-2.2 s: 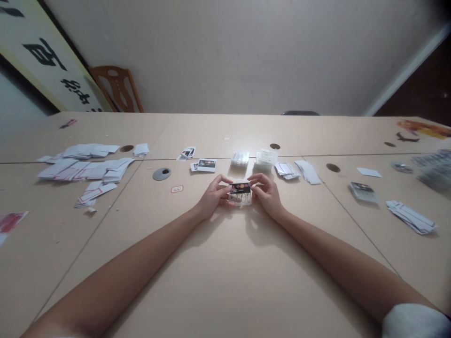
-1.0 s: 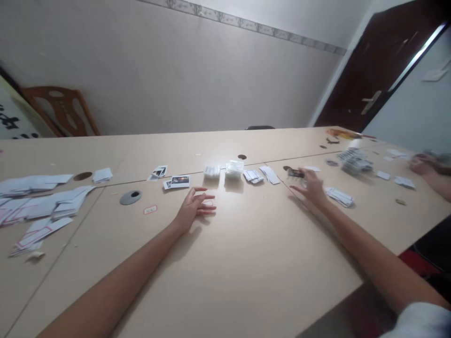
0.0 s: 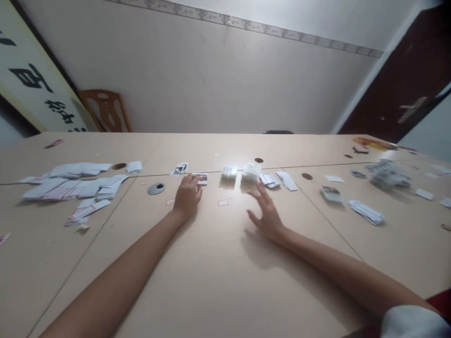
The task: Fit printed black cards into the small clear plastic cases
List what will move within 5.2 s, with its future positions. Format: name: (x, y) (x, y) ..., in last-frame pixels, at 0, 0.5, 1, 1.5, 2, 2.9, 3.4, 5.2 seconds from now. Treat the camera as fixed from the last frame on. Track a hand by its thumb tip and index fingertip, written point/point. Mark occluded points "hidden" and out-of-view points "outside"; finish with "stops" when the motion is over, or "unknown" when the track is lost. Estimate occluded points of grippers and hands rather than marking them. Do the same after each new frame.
printed black label card: (202, 177) (202, 177) (199, 179) (200, 180) (206, 185) (205, 183) (205, 184) (209, 201)
left hand: (202, 188)/(206, 182) (196, 188)/(199, 184) (191, 185)/(194, 183) (193, 188)/(197, 185) (203, 191)/(202, 178) (202, 186)/(198, 178) (203, 184)/(197, 178) unknown
right hand: (250, 208)/(247, 191) (227, 178)/(221, 175) (233, 178)/(228, 177) (219, 179)/(217, 180) (212, 187)/(215, 181) (212, 187)/(214, 184) (212, 187)/(215, 185) (230, 175)/(228, 168)

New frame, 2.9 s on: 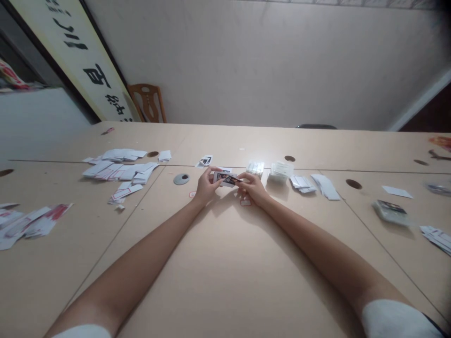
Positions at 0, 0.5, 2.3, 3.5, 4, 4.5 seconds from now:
printed black label card: (228, 178) (227, 179) (231, 198) stops
small clear plastic case: (281, 169) (281, 169) (281, 169) hidden (280, 168) (264, 180)
right hand: (235, 184)/(237, 181) (235, 184)/(238, 181) (256, 173)/(253, 165) (264, 167)/(263, 155) (275, 173)/(277, 160) (254, 185)/(260, 170)

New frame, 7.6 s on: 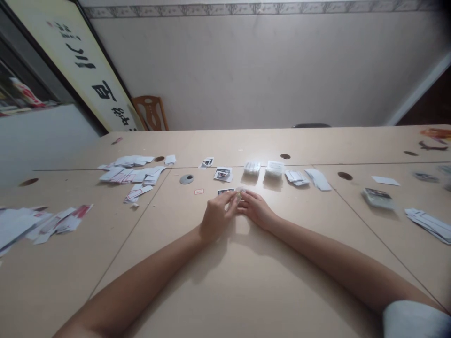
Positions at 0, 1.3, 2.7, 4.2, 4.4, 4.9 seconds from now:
printed black label card: (225, 192) hidden (223, 186) (242, 186) (242, 187) (242, 191)
left hand: (237, 199)/(241, 193) (240, 207)/(237, 195) (225, 189)/(225, 184) (239, 191)/(242, 188) (240, 193)/(241, 193) (241, 196)/(242, 196)
right hand: (240, 192)/(237, 193) (244, 189)/(235, 190) (247, 194)/(248, 191) (243, 192)/(243, 192) (243, 192)/(244, 193) (243, 195)/(244, 197)

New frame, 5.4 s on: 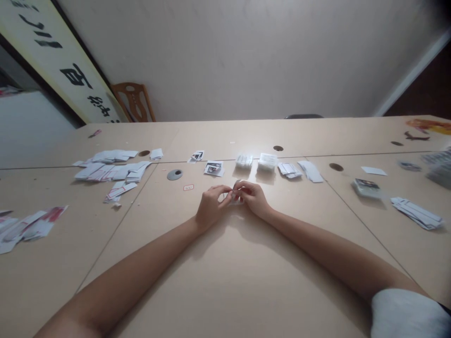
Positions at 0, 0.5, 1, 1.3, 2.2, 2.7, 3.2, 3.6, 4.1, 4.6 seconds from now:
printed black label card: (235, 188) (234, 189) (234, 189) (234, 188) (235, 188) (231, 187) (231, 184) (224, 180) (221, 179) (219, 178)
left hand: (231, 193)/(233, 193) (231, 194)/(236, 188) (231, 192)/(236, 188) (229, 192)/(236, 188) (229, 191)/(232, 188) (226, 190)/(227, 192) (224, 187)/(224, 190) (216, 181)/(216, 182) (211, 181)/(212, 183) (210, 182)/(211, 183)
right hand: (234, 192)/(235, 194) (233, 191)/(234, 194) (233, 192)/(234, 194) (232, 192)/(234, 195) (231, 192)/(234, 195) (233, 191)/(237, 192) (238, 189)/(242, 190) (241, 185)/(246, 186) (247, 183)/(249, 185) (249, 184)/(251, 186)

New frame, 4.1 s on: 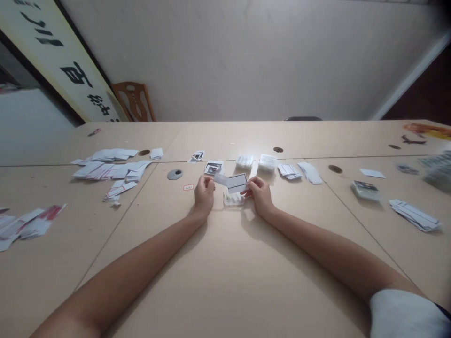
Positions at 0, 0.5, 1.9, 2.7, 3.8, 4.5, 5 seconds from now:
printed black label card: (221, 179) (220, 178) (214, 179) (224, 183) (241, 180) (242, 178) (239, 183)
small clear plastic case: (234, 198) (234, 198) (234, 198) (234, 198) (234, 198) (235, 194) (234, 189)
white label backing paper: (237, 183) (239, 181) (287, 169) stops
left hand: (212, 181)/(212, 183) (210, 182)/(211, 183) (213, 180)/(212, 181) (221, 183)/(222, 184) (223, 188)/(224, 183) (235, 202)/(230, 186) (230, 189)/(227, 182)
right hand: (247, 184)/(250, 186) (249, 184)/(252, 186) (288, 172)/(294, 172) (236, 172)/(235, 179) (239, 178)/(244, 178) (241, 176)/(247, 177) (235, 181)/(242, 182)

